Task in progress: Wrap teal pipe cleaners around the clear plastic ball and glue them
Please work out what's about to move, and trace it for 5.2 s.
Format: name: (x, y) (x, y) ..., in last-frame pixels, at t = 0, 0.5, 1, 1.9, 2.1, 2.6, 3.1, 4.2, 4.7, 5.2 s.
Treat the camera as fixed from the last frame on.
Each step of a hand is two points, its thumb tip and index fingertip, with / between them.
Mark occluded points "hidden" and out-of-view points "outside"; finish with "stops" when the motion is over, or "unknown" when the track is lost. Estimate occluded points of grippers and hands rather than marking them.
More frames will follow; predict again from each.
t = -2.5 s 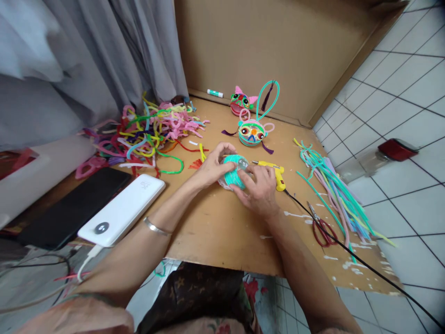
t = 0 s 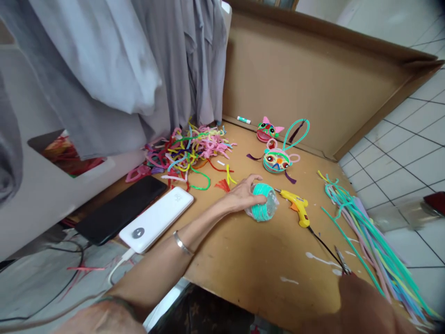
left hand: (265, 202)/(262, 182) (264, 201)/(259, 180) (259, 195)/(257, 177) (260, 196)/(259, 178) (260, 196)/(259, 178) (262, 191)/(260, 179) stops

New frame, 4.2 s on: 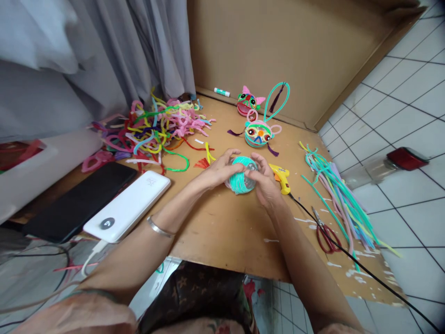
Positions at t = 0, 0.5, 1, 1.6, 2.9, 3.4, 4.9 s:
right hand: (246, 172)/(251, 154) (245, 173)/(253, 155) (244, 171)/(253, 156) (246, 170)/(254, 155) (247, 166)/(254, 156) (247, 165)/(255, 158) (252, 162)/(255, 157)

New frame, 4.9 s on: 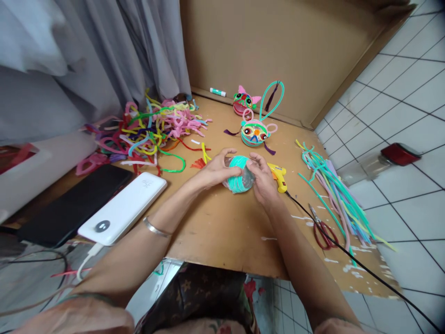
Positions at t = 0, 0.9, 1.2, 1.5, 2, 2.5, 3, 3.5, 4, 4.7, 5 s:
clear plastic ball wrapped in teal pipe cleaners: (239, 174) (244, 171) (243, 169) (244, 169) (244, 167) (242, 165) (242, 166) (241, 165) (241, 166) (242, 167) (244, 169)
left hand: (242, 173)/(238, 153) (238, 167)/(237, 150) (243, 162)/(234, 150) (246, 165)/(238, 149) (249, 183)/(247, 153) (246, 177)/(243, 151) (246, 178)/(243, 152) (246, 178)/(243, 151) (244, 178)/(245, 153) stops
right hand: (247, 161)/(251, 156) (256, 166)/(261, 155) (256, 163)/(258, 158) (256, 161)/(258, 158) (254, 159)/(254, 162) (254, 172)/(247, 168) (251, 172)/(242, 170) (253, 172)/(246, 169) (253, 171)/(249, 167) (255, 172)/(247, 167) (272, 162)/(267, 154)

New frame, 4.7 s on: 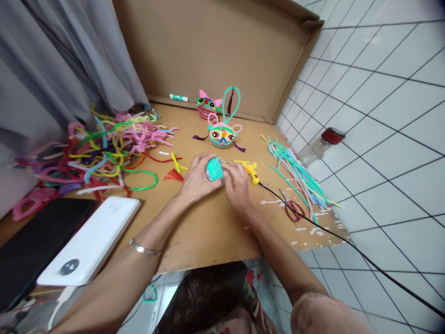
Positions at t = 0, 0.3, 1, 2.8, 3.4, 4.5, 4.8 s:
teal pipe cleaner: hidden hidden (309, 144) (203, 201) (203, 229) (215, 213) (193, 208)
left hand: (218, 179)/(216, 157) (221, 179)/(216, 157) (221, 175)/(212, 153) (174, 141)/(188, 158) (208, 163)/(223, 167) (203, 160)/(208, 163) (209, 159)/(205, 158)
right hand: (227, 171)/(219, 168) (241, 159)/(235, 153) (288, 140)/(290, 137) (220, 284)/(200, 287) (206, 173)/(207, 184) (235, 167)/(231, 176) (246, 162)/(252, 163)

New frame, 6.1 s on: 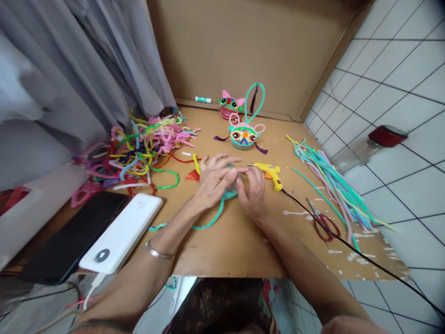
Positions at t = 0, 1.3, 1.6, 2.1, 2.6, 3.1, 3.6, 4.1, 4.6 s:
clear plastic ball wrapped in teal pipe cleaners: (229, 183) (234, 180) (232, 180) (230, 178) (232, 177) (231, 177) (234, 174) (233, 172) (230, 172)
teal pipe cleaner: (209, 224) (233, 212) (245, 207) (231, 213) stops
yellow hot glue gun: (270, 173) (270, 173) (270, 173) (270, 173) (270, 173) (270, 170) (274, 160) (267, 158) (267, 158)
left hand: (235, 168)/(245, 172) (221, 173)/(227, 157) (222, 175)/(224, 157) (226, 171)/(227, 164) (231, 170)/(229, 164) (235, 186)/(230, 163) (238, 185)/(232, 159) (237, 183)/(230, 156) (235, 183)/(229, 155)
right hand: (240, 178)/(237, 175) (250, 171)/(247, 177) (257, 164)/(256, 169) (244, 176)/(243, 174) (250, 173)/(244, 173) (262, 173)/(279, 173) (271, 165)/(280, 164) (263, 167)/(268, 164) (265, 168)/(269, 167)

